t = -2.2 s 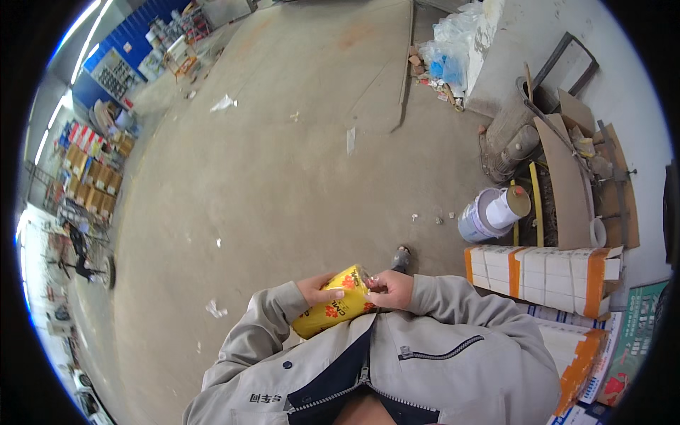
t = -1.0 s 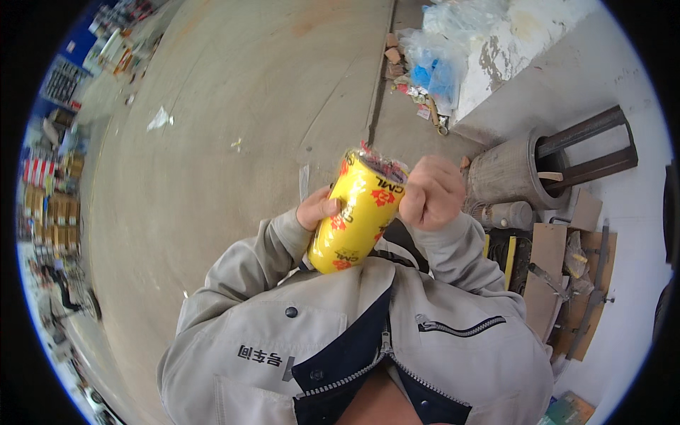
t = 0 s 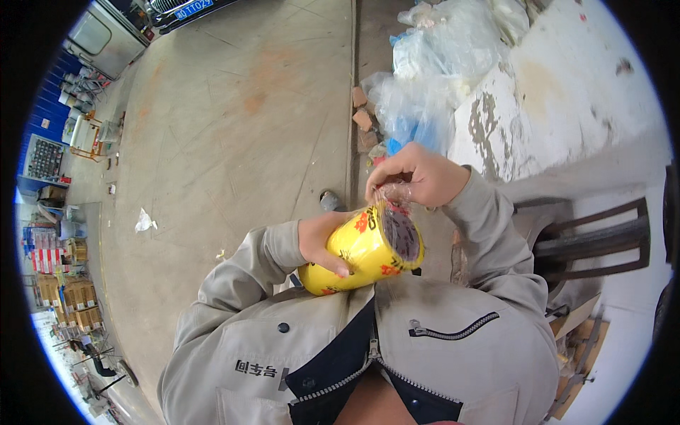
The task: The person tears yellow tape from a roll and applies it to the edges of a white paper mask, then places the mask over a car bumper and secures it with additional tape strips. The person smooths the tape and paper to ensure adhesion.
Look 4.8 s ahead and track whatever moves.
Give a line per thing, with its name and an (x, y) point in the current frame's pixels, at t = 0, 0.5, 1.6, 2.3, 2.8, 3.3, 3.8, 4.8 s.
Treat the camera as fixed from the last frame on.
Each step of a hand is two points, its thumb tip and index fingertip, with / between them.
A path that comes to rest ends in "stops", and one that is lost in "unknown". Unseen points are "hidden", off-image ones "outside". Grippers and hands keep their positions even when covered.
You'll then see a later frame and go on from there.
stack of yellow tape rolls: (361, 250) (347, 101) (383, 5) (425, 28) (444, 73) (411, 59) (301, 16) (162, 65)
clear printed plastic wrapper: (367, 242) (357, 111) (383, 6) (403, 18) (384, 1) (506, 15) hidden hidden
left hand: (349, 281)/(384, 233) (318, 91)/(383, 103) outside/(388, 12) (391, 20)/(392, 26) outside/(394, 2) (425, 29)/(418, 32) (303, 26)/(301, 17) (165, 54)/(172, 62)
right hand: (382, 193)/(367, 194) (400, 87)/(394, 101) (414, 14)/(414, 9) (465, 37)/(450, 41) (468, 70)/(451, 62) (445, 51)/(431, 55) outside/(318, 3) (171, 43)/(167, 49)

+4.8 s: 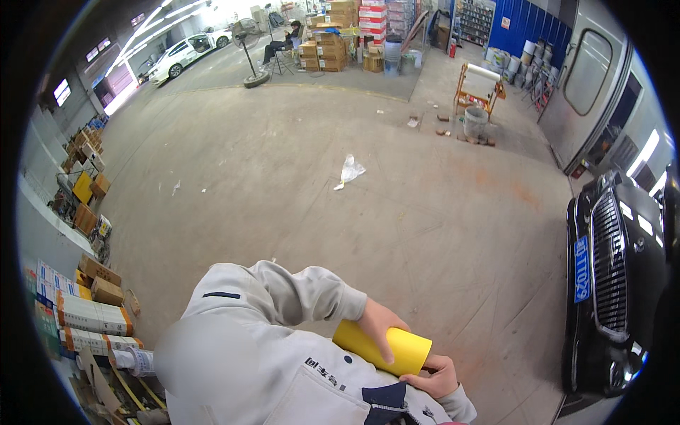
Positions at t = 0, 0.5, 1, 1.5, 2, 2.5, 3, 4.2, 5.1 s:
stack of yellow tape rolls: (385, 346) (425, 219) (427, 130) (429, 80) (428, 59) (435, 50) (438, 47) (480, 54) (504, 99)
yellow masking tape roll: hidden hidden hidden hidden (439, 58) (444, 51) (449, 47) (480, 66) (473, 65)
yellow masking tape roll: hidden hidden (459, 127) (446, 73) (441, 56) (446, 50) (451, 46) (480, 66) (472, 65)
left hand: (385, 365)/(407, 345) (431, 225)/(438, 221) (436, 128)/(442, 137) (437, 79)/(438, 86) (432, 58)/(437, 64) (441, 51)/(442, 56) (442, 48)/(445, 51) (481, 54)/(482, 59) (500, 95)/(501, 99)
right hand: (401, 378)/(403, 364) (453, 226)/(446, 223) (460, 131)/(455, 133) (445, 75)/(441, 77) (440, 59)/(437, 59) (443, 52)/(441, 52) (449, 47)/(448, 49) (477, 64)/(479, 67) (473, 63)/(471, 65)

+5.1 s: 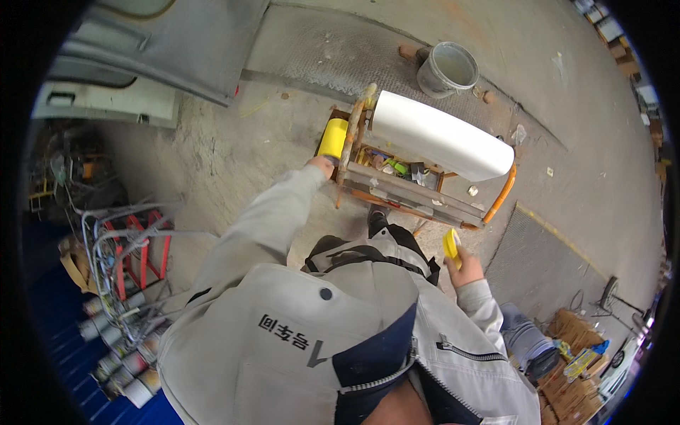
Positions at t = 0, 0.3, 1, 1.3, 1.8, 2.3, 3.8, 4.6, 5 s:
yellow masking tape roll: (449, 245) (380, 191) (281, 351) (276, 341) (270, 323) (264, 305) (146, 233) (207, 200) (401, 109)
yellow masking tape roll: (455, 245) (389, 194) (283, 351) (277, 340) (269, 323) (261, 305) (214, 205) (280, 184) (364, 138)
left hand: (333, 165)/(331, 158) (363, 204)/(367, 174) (278, 345)/(266, 334) (339, 378)/(328, 370) (320, 371)/(310, 363) (262, 299)/(256, 290) (220, 220)/(229, 210) (299, 207)/(298, 198) (388, 151)/(389, 153)
right hand: (445, 259)/(450, 251) (401, 203)/(389, 204) (385, 111)/(388, 108) (384, 131)/(384, 123) (402, 133)/(404, 125) (429, 68)/(440, 63) (228, 224)/(237, 163) (297, 200)/(324, 172) (391, 150)/(437, 118)

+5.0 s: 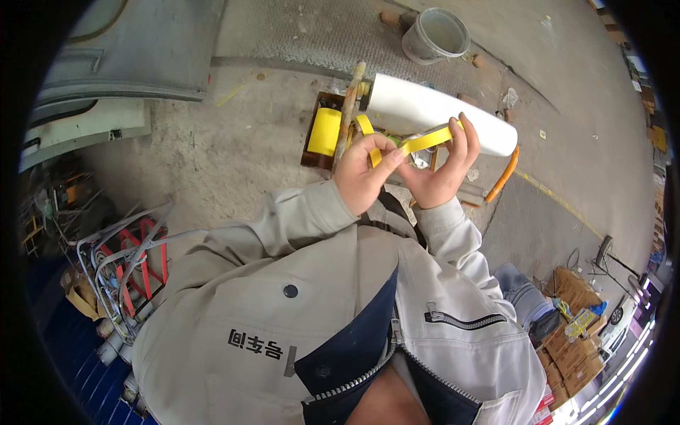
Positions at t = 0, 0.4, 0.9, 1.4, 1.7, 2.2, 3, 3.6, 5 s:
yellow masking tape roll: (431, 138) (466, 62) (380, 97) (365, 109) (366, 113) (366, 93) (366, 93) (372, 103) (390, 94)
yellow masking tape roll: (368, 139) (403, 72) (406, 81) (413, 87) (413, 84) (425, 54) (372, 130) (372, 163) (377, 161)
white masking paper roll: (441, 113) (441, 113) (441, 113) (441, 113) (441, 113) (440, 114) (430, 122) (419, 124) (439, 115)
left hand: (397, 154)/(397, 154) (427, 110)/(418, 86) (435, 108)/(419, 102) (440, 112)/(424, 107) (440, 109)/(424, 105) (448, 77)/(448, 71) (393, 132)/(371, 119) (386, 157)/(379, 155) (386, 155)/(386, 155)
right hand: (398, 149)/(452, 118) (456, 84)/(472, 67) (386, 117)/(378, 105) (367, 130)/(362, 111) (367, 114)/(363, 124) (448, 88)/(445, 91) (425, 94)/(427, 107) (370, 94)/(373, 101) (402, 33)/(411, 28)

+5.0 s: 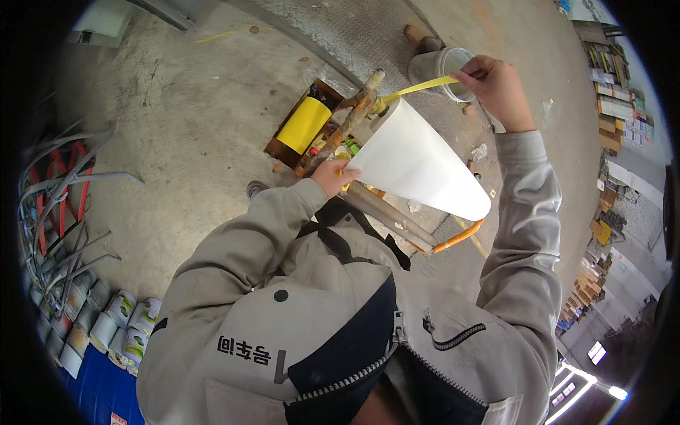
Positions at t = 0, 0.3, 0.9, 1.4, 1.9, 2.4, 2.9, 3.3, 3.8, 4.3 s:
yellow masking tape roll: (344, 175) (344, 176) (344, 177) (345, 181) (342, 197) (311, 201) (347, 210) (389, 226) (407, 235) (398, 232)
left hand: (357, 175)/(355, 172) (359, 173)/(356, 171) (359, 173)/(357, 170) (358, 175)/(356, 173) (355, 174)/(354, 182) (327, 189)/(325, 184) (316, 198)/(321, 190) (355, 171)/(349, 148) (378, 139)/(371, 117) (374, 150)/(365, 144)
right hand: (453, 74)/(463, 73) (463, 58)/(471, 59) (413, 116)/(421, 114) (356, 149)/(366, 148) (353, 160)/(355, 153) (336, 177)/(337, 164) (353, 208)/(348, 204) (406, 220)/(395, 226) (413, 242)/(409, 240) (403, 240)/(402, 239)

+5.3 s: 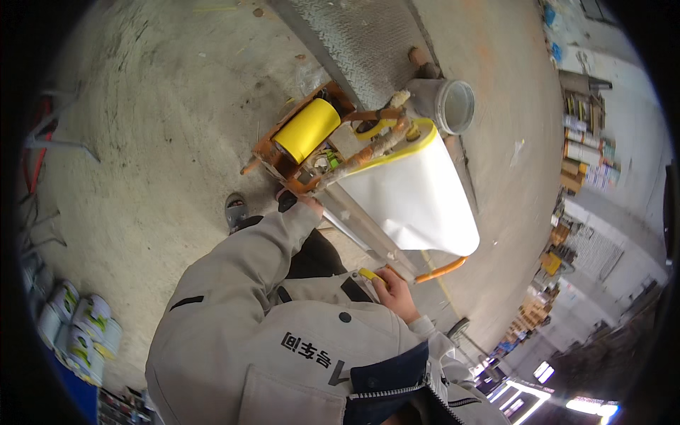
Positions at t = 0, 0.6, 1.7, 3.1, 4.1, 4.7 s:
yellow masking tape roll: (372, 276) (337, 316) hidden (472, 318) (503, 391) outside
white masking paper roll: (430, 186) (440, 180) (426, 157) outside stops
white paper sheet with yellow taped edge: (372, 202) (322, 235) (287, 219) (412, 390) (437, 423) outside
left hand: (321, 190)/(317, 191) (263, 225)/(257, 226) (205, 259)/(200, 261) outside (430, 420)/outside (444, 405)/(466, 408)
right hand: (373, 281)/(374, 275) (350, 311)/(349, 289) (423, 249)/(423, 243) (456, 338)/(430, 311) (471, 400)/(475, 396) outside

